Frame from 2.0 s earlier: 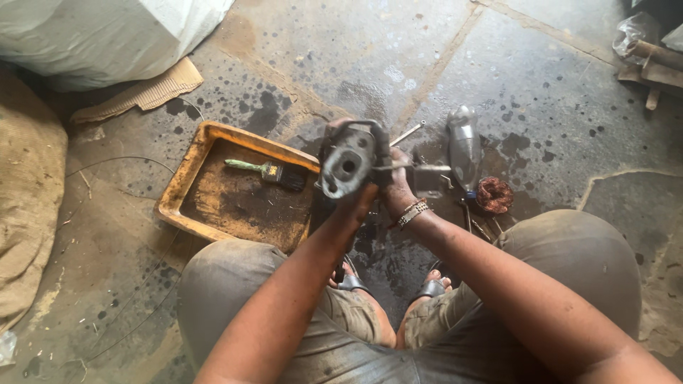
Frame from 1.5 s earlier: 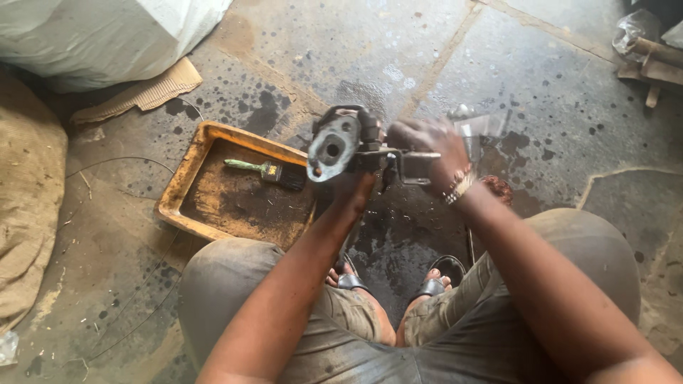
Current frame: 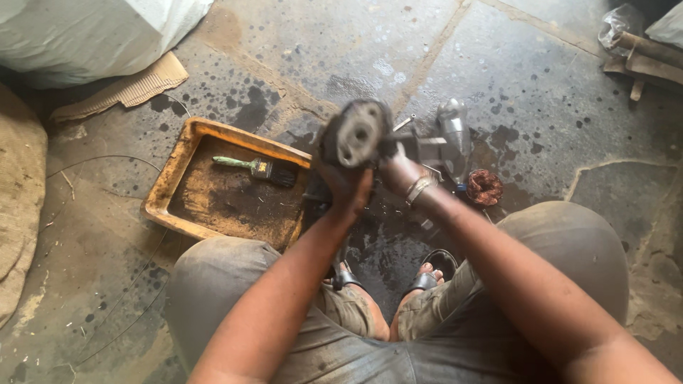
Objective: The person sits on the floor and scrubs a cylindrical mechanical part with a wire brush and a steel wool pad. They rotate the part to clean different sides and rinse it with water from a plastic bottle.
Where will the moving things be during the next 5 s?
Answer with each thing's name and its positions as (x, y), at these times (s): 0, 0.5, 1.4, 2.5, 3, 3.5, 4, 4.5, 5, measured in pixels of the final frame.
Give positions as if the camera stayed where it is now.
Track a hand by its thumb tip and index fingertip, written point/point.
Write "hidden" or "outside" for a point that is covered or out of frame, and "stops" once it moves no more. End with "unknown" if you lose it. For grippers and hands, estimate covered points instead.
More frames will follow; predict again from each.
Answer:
black cylindrical engine part with flanged pipe: (347, 171) (338, 145) (343, 154) (341, 161) (344, 149) stops
left hand: (368, 137)/(342, 122) (352, 139)/(349, 138) (365, 138)/(322, 131) (350, 129)/(324, 125) (368, 136)/(349, 131) (366, 135)/(342, 130) (366, 135)/(332, 123) (368, 137)/(330, 126) (370, 138)/(336, 126)
right hand: (370, 161)/(369, 158) (372, 145)/(376, 147) (393, 135)/(393, 140) (393, 134)/(394, 141) (367, 150)/(375, 144) (368, 155)/(372, 149) (371, 157)/(370, 146) (375, 161)/(373, 149) (372, 160)/(370, 153)

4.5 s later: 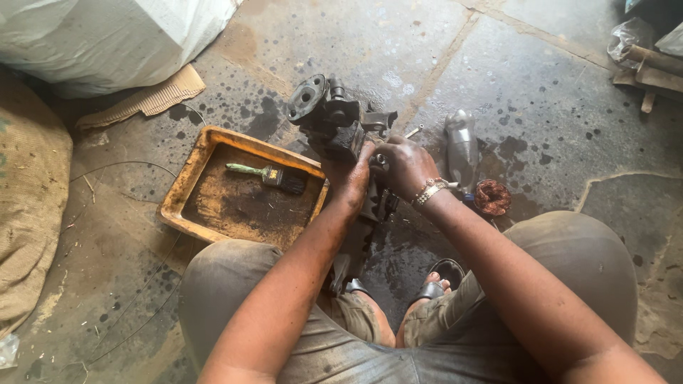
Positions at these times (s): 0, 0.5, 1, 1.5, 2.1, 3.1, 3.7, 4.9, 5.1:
black cylindrical engine part with flanged pipe: (346, 149) (347, 152) (347, 152) (348, 152) (351, 153) (343, 153) (324, 145) (345, 169) (345, 161)
left hand: (373, 143)/(336, 133) (374, 145)/(342, 133) (374, 143)/(341, 133) (374, 143)/(352, 134) (377, 148)/(351, 138) (373, 140)/(345, 136) (349, 128)/(333, 129) (357, 150)/(354, 137) (357, 146)/(355, 129)
right hand: (379, 167)/(377, 155) (376, 166)/(374, 159) (375, 170)/(374, 155) (376, 163)/(377, 158) (377, 167)/(380, 160) (408, 176)/(421, 171) (364, 173)/(379, 177) (484, 124)/(484, 98) (470, 129)/(468, 120)

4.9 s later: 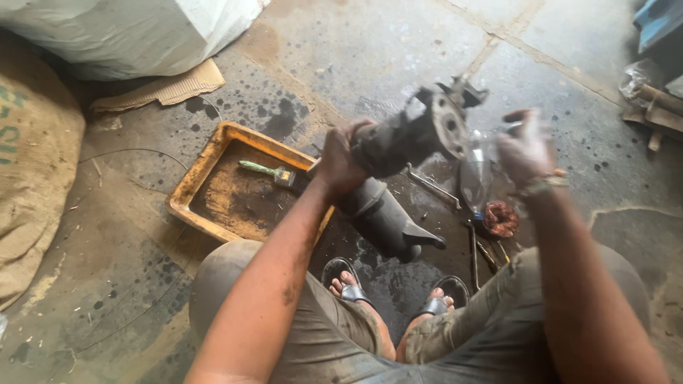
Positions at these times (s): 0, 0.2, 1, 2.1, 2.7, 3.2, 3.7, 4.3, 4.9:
black cylindrical engine part with flanged pipe: (374, 171) (377, 163) (367, 159) (395, 165) (403, 178) (403, 181) (389, 178) (391, 178) (348, 157)
long steel ring spanner: hidden hidden hidden hidden hidden hidden (408, 202) (401, 198) (389, 183)
left hand: (388, 154)/(387, 141) (390, 150)/(390, 133) (386, 134)/(377, 125) (413, 159)/(402, 136) (423, 174)/(410, 146) (415, 175)/(412, 150) (395, 166)/(397, 154) (410, 159)/(409, 150) (371, 126)/(368, 127)
right hand: (509, 145)/(511, 121) (496, 148)/(494, 140) (540, 126)/(540, 125) (413, 180)/(415, 178) (406, 199)/(399, 195) (405, 191)/(393, 181) (422, 207)/(420, 183) (402, 207)/(402, 183) (408, 209)/(422, 214)

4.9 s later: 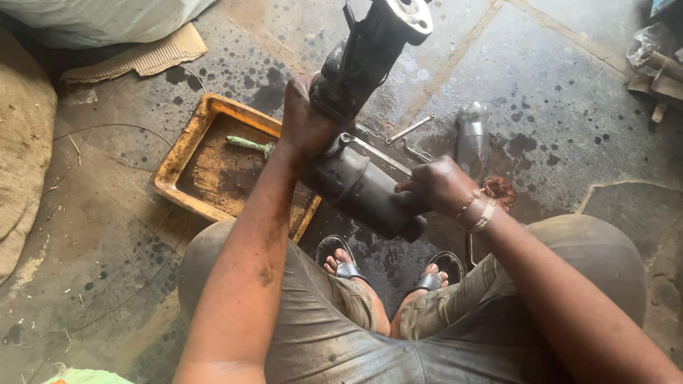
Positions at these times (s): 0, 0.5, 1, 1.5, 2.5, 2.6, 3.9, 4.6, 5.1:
black cylindrical engine part with flanged pipe: (336, 133) (335, 137) (327, 137) (324, 145) (339, 155) (335, 159) (380, 174) (375, 195) (447, 131)
long steel ring spanner: (384, 158) (388, 158) (381, 151) (399, 142) (407, 158) (405, 159) (434, 158) (431, 158) (427, 150)
left hand: (361, 97)/(358, 98) (364, 102)/(357, 97) (344, 109)/(339, 91) (331, 109)/(333, 91) (358, 121)/(356, 103) (352, 122)/(354, 104) (371, 140)/(378, 167) (411, 162)/(392, 126) (484, 194)/(483, 102)
right hand: (405, 185)/(419, 190) (405, 183)/(422, 186) (405, 169)/(422, 172) (428, 149)/(427, 143) (438, 172)/(433, 160) (427, 172)/(436, 170) (420, 185)/(443, 185) (406, 186)/(416, 182) (451, 145)/(437, 150)

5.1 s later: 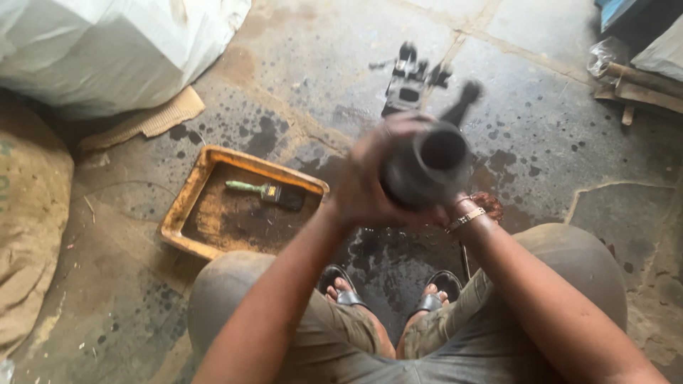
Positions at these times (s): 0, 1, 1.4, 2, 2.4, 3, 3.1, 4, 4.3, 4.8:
black cylindrical engine part with flanged pipe: (416, 155) (348, 205) (341, 196) (361, 154) (337, 138) (350, 209) (368, 219) (366, 120) (351, 99) (346, 121)
long steel ring spanner: (404, 173) (392, 158) (402, 146) (410, 127) (408, 137) (391, 190) (405, 183) (412, 127) (424, 112) (412, 125)
left hand: (441, 211)/(427, 130) (453, 265)/(452, 223) (421, 198)/(408, 197) (440, 246)/(419, 250) (424, 233)/(418, 232) (417, 219)/(411, 215) (407, 199)/(405, 196) (408, 226)/(394, 227) (400, 221)/(389, 216) (389, 214)/(383, 211)
right hand: (429, 166)/(417, 171) (397, 182)/(384, 185) (395, 176)/(386, 181) (431, 138)/(428, 144) (433, 142)/(438, 142) (414, 199)/(421, 196) (414, 200)/(426, 197) (436, 136)/(438, 138) (458, 129)/(454, 120) (442, 134)/(435, 127)

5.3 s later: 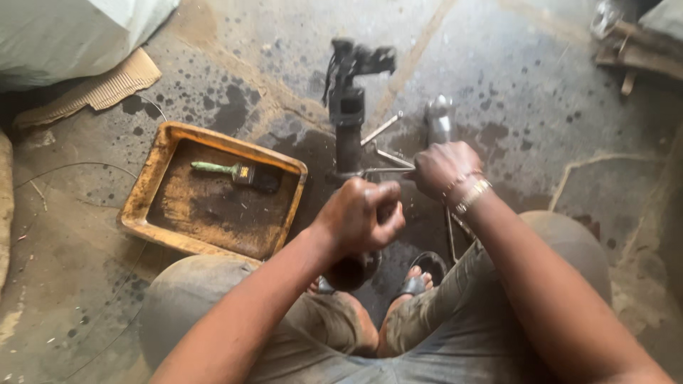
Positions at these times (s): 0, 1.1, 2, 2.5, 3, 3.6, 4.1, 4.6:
black cylindrical engine part with flanged pipe: (349, 171) (301, 242) (314, 287) (327, 273) (351, 283) (314, 202) (312, 213) (318, 213)
long steel ring spanner: (397, 170) (352, 219) (372, 177) (416, 224) (401, 208) (365, 204) (360, 217) (357, 226)
left hand: (400, 211)/(387, 210) (401, 235)/(401, 231) (326, 264)/(309, 274) (402, 320)/(400, 321) (378, 290)/(284, 238) (320, 195)/(307, 169) (322, 197)/(304, 169) (332, 196)/(309, 168)
right hand: (421, 175)/(432, 179) (382, 214)/(389, 210) (381, 195)/(401, 204) (386, 234)/(369, 238) (395, 217)/(377, 222) (381, 206)/(391, 225) (372, 226)/(383, 239) (367, 235)/(374, 249)

